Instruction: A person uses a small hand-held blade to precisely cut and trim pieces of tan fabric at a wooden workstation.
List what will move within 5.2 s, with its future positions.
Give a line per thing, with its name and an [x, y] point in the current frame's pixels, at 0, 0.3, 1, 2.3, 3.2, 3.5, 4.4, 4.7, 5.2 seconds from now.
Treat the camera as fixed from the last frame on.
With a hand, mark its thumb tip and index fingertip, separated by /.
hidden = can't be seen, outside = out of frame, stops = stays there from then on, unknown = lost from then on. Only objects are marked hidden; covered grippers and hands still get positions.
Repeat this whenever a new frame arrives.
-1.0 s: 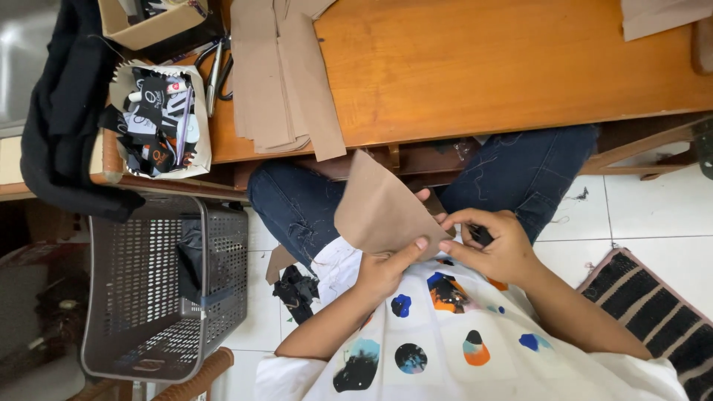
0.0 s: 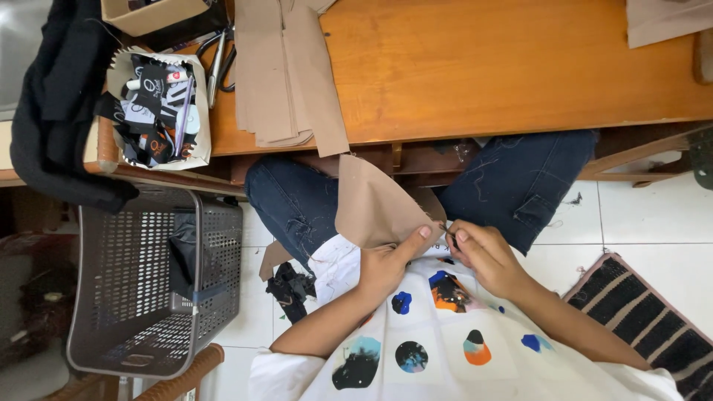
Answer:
left hand: [435, 232]/[419, 240] [441, 226]/[422, 239] [438, 229]/[420, 213] [430, 223]/[411, 203] [432, 227]/[408, 204] [432, 225]/[406, 203] [439, 228]/[414, 204] stops
right hand: [460, 230]/[450, 256] [458, 227]/[452, 256] [451, 221]/[448, 252] [450, 218]/[449, 250] stops

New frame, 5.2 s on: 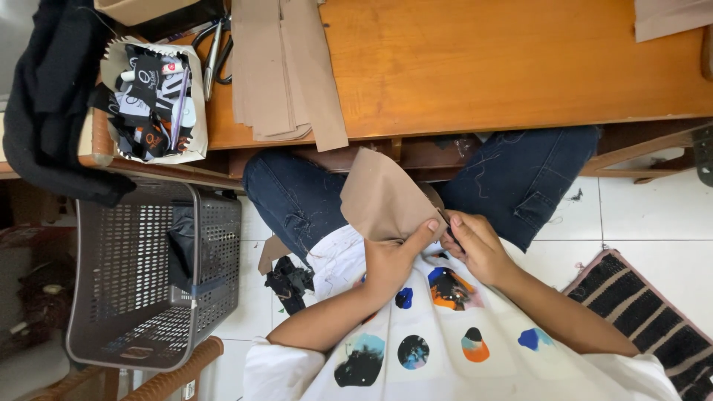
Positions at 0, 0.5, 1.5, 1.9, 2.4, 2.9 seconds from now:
tan fabric piece: [387, 202] [390, 204] [403, 210] [403, 202] [402, 215] [405, 213]
small black thread snips: [449, 225] [449, 226] [470, 227] [479, 231] [491, 213] [485, 213]
left hand: [439, 229]/[416, 205] [438, 231]/[414, 206] [427, 235]/[416, 207] [437, 226]/[426, 202] [435, 230]/[430, 200] [434, 229]/[435, 202]
right hand: [454, 212]/[450, 244] [451, 211]/[448, 245] [443, 224]/[445, 219] [448, 234]/[451, 234] [457, 211]/[457, 208] [449, 215]/[446, 208]

